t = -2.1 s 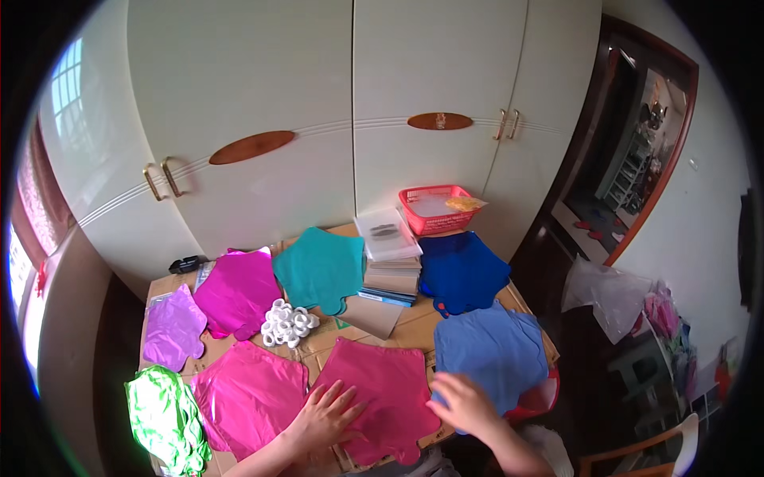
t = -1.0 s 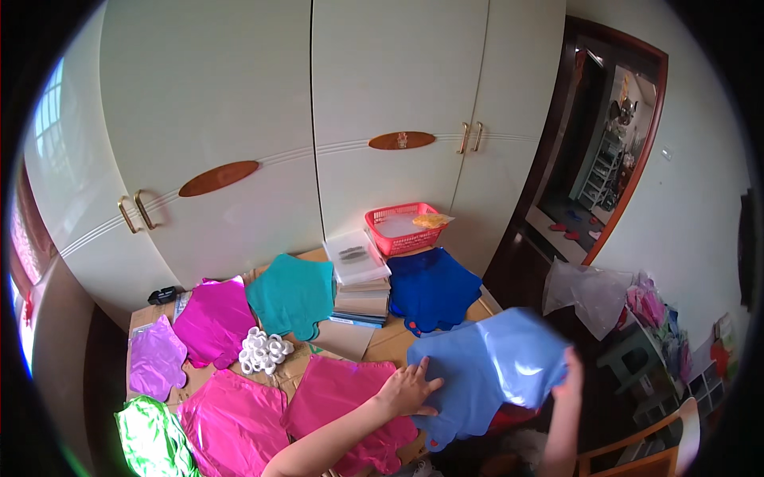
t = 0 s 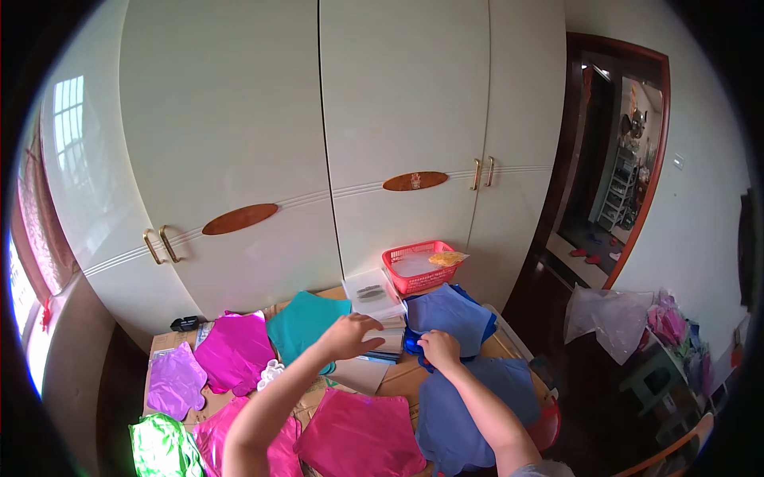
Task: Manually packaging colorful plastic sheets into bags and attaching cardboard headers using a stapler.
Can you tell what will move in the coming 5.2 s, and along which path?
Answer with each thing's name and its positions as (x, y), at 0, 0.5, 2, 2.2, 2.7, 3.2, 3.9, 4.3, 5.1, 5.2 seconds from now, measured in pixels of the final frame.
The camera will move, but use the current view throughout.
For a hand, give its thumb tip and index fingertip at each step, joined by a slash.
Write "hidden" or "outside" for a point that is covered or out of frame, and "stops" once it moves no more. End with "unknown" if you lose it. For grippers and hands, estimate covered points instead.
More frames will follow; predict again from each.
light blue foil star sheet: (449, 317) (460, 308) (298, 321) (297, 321) (297, 321) (271, 311) (227, 293) (230, 343) (231, 342) (235, 334)
dark blue foil star sheet: (415, 341) (442, 313) (304, 321) (305, 320) (307, 318) hidden hidden (187, 369) (187, 366) (185, 350)
teal foil star sheet: (304, 324) (304, 324) (304, 324) (304, 324) (293, 354) (334, 293) (290, 333) (265, 355) hidden hidden
magenta foil star sheet: (235, 351) (235, 351) (235, 351) (235, 351) (235, 351) (235, 351) (235, 351) (235, 351) (231, 377) (229, 363)
left hand: (380, 342)/(380, 328) (416, 347)/(414, 342) (281, 361)/(283, 358) (282, 361)/(285, 357) (286, 358)/(286, 357) (305, 356)/(304, 345) (229, 370)/(226, 363) (225, 393)/(218, 386) (227, 388)/(223, 380) (228, 386)/(225, 381)
right hand: (418, 341)/(424, 342) (460, 315)/(460, 318) (301, 365)/(301, 359) (299, 361)/(300, 357) (298, 350)/(304, 348) (371, 264)/(369, 265) (236, 322)/(233, 320) (237, 383)/(240, 377) (228, 367)/(234, 366) (231, 353)/(236, 355)

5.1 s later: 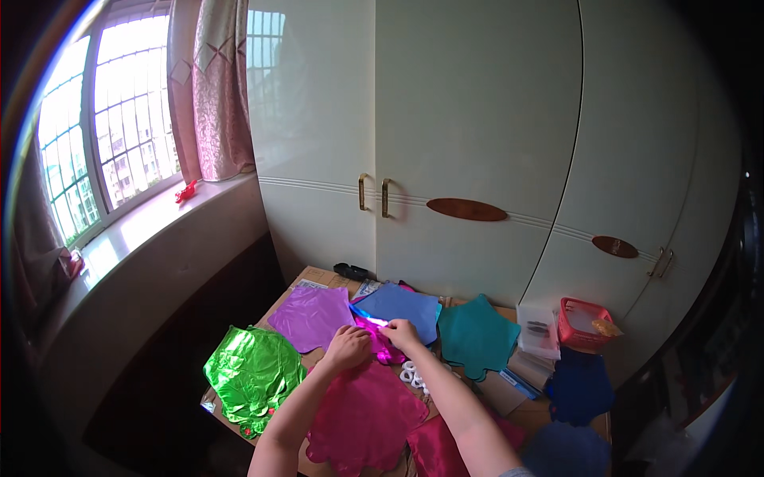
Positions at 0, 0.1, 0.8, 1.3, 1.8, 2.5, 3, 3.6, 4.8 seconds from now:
light blue foil star sheet: (400, 310) (406, 305) (381, 293) (359, 284) (318, 310) (319, 307) (325, 304) hidden (277, 321)
dark blue foil star sheet: (362, 314) (367, 298) hidden hidden hidden hidden hidden hidden hidden
magenta foil star sheet: (380, 339) (384, 326) (493, 247) (418, 294) (350, 334) (347, 336) hidden hidden hidden
lilac foil star sheet: (310, 316) (310, 316) (310, 316) (310, 316) (310, 316) (298, 330) (305, 324) (386, 249) (286, 289)
left hand: (370, 346)/(370, 338) (370, 345)/(369, 338) (377, 340)/(381, 333) (298, 341)/(296, 329) (296, 349)/(294, 338) (303, 345)/(302, 341) (314, 347)/(293, 322) (318, 348)/(298, 317) (242, 374)/(234, 360)
right hand: (380, 328)/(385, 330) (389, 318)/(392, 322) (529, 235)/(528, 237) (342, 309)/(334, 304) (311, 349)/(315, 347) (310, 337)/(318, 335) (316, 331)/(318, 332) (423, 221)/(422, 226) (265, 351)/(261, 350)

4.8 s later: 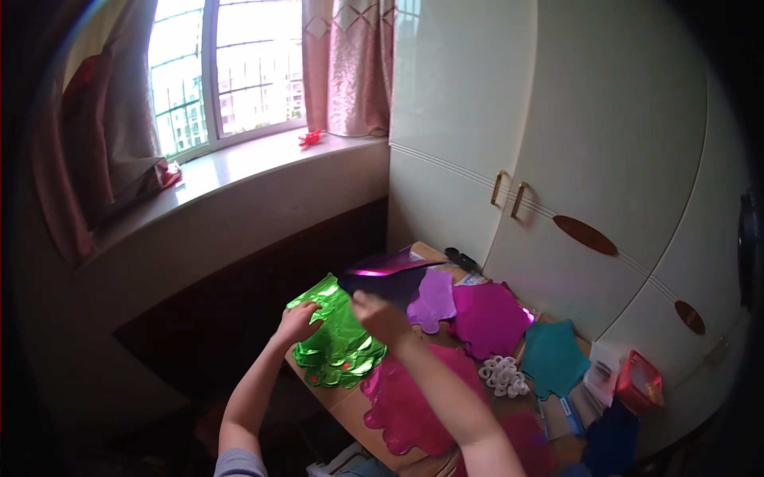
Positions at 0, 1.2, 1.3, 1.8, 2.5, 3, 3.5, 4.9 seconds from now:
light blue foil star sheet: (384, 284) (346, 319) (347, 319) (352, 316) (432, 386) (515, 445) (485, 457) (464, 469)
magenta foil star sheet: hidden (321, 342) (321, 342) (328, 334) hidden hidden (439, 426) hidden
lilac foil star sheet: (400, 256) (395, 321) (396, 320) (397, 322) (545, 340) hidden hidden hidden
green foil star sheet: (335, 334) (335, 334) (312, 356) (311, 334) (554, 273) (502, 361) (449, 426) (438, 427)
pink foil star sheet: (522, 446) (522, 446) (522, 446) (522, 446) (522, 446) (522, 446) (522, 446) outside
left hand: (321, 323)/(318, 308) (305, 357)/(306, 350) (307, 358)/(308, 352) (318, 357)/(308, 338) (320, 367)/(322, 325) outside/(442, 446) (440, 474)/(447, 467) outside
right hand: (362, 308)/(359, 306) (325, 355)/(326, 351) (325, 354)/(328, 350) (329, 345)/(330, 347) (580, 281)/(579, 276) outside outside/(526, 476) (502, 464)/(512, 458)

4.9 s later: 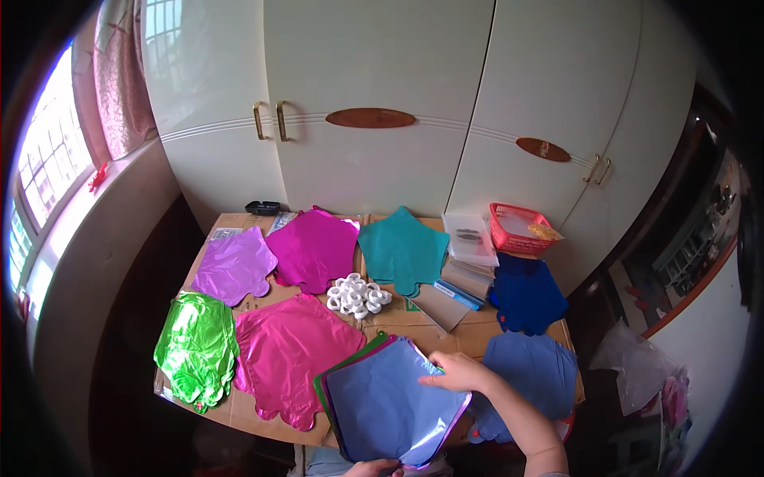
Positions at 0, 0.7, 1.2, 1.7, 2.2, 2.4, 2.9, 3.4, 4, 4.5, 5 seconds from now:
light blue foil star sheet: (392, 403) (393, 408) (398, 409) (400, 400) (401, 402) (402, 401) (400, 406) (402, 401) (402, 401) (403, 401) (406, 374)
green foil star sheet: (322, 384) (348, 364) hidden hidden hidden hidden hidden hidden hidden hidden hidden
left hand: (394, 458)/(402, 459) (378, 450)/(396, 454) (388, 451)/(407, 453) (396, 451)/(408, 455) (399, 454)/(412, 457) (403, 455)/(411, 461) (397, 457)/(407, 464) (392, 439)/(422, 454) (398, 447)/(416, 453) (403, 450)/(414, 456) (413, 422)/(420, 427)
right hand: (420, 380)/(430, 366) (391, 335)/(402, 343) (396, 333)/(409, 338) (410, 316)/(421, 316) (445, 311)/(453, 307) (426, 316)/(433, 310) (397, 335)/(412, 341) (405, 331)/(415, 334) (399, 333)/(410, 337) (401, 335)/(408, 334) (409, 315)/(414, 309)

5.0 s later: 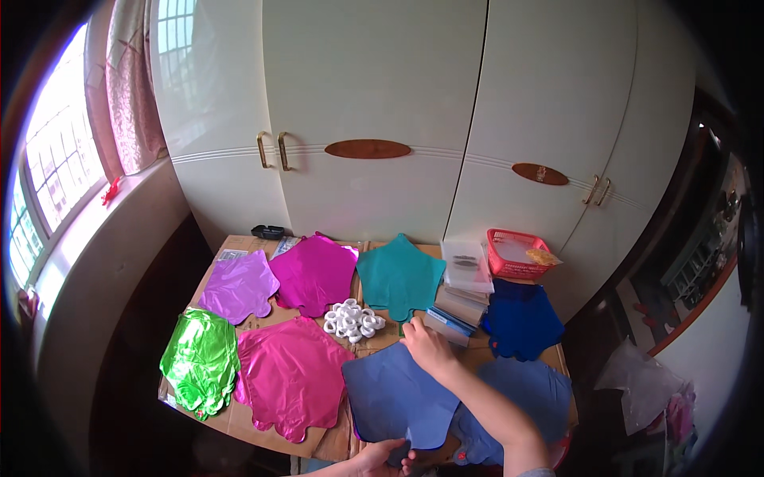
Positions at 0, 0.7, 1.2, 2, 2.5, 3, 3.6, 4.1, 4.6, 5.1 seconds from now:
light blue foil star sheet: (399, 396) (400, 394) (408, 395) (416, 401) (416, 402) (418, 401) (418, 398) (420, 396) stops
pink foil star sheet: hidden hidden hidden (387, 390) (387, 403) (391, 403) (390, 406) (396, 396) stops
left hand: (403, 441)/(410, 446) (380, 433)/(387, 428) (368, 396)/(356, 387) (395, 401)/(389, 393) (379, 404)/(387, 371) (388, 408)/(395, 367) (389, 407)/(396, 368) (383, 409)/(398, 368) (381, 418)/(397, 368) (387, 423)/(404, 374)
right hand: (404, 339)/(409, 334) (394, 384)/(393, 368) (392, 384)/(386, 366) (404, 374)/(405, 370) (402, 374)/(409, 371) (406, 372)/(411, 372) (395, 392)/(401, 382) (391, 433)/(384, 419) (392, 443)/(378, 430) (395, 443)/(384, 421)

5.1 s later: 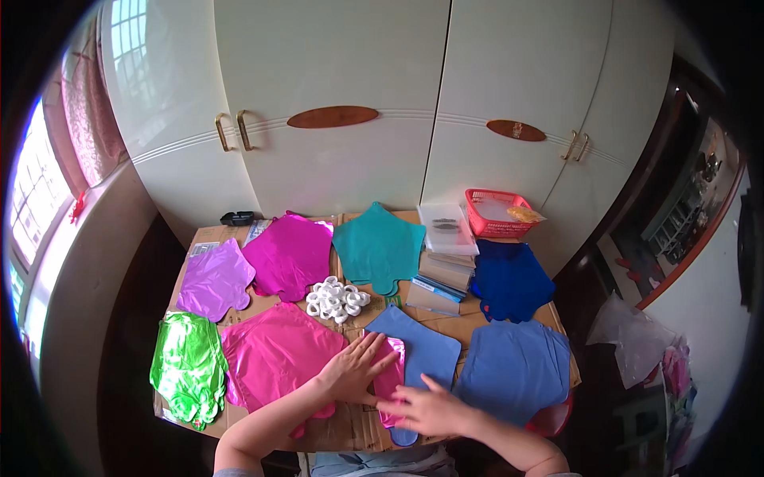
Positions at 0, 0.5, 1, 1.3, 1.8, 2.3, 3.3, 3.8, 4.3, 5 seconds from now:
light blue foil star sheet: (417, 367) (418, 373) (404, 367) (403, 367) (417, 368) (418, 371) (393, 353) (392, 355) (393, 367) (394, 368)
pink foil star sheet: (389, 374) (394, 381) (395, 382) (395, 382) (396, 385) (399, 387) (401, 369) (396, 371) (404, 382) (399, 378)
right hand: (399, 423)/(384, 402) (431, 353)/(440, 340) (393, 416)/(412, 369) (395, 423)/(410, 370) (435, 366)/(472, 336) (435, 360)/(453, 333) (406, 397)/(405, 373) (402, 399)/(403, 377) (441, 393)/(440, 372) (410, 403)/(406, 386)

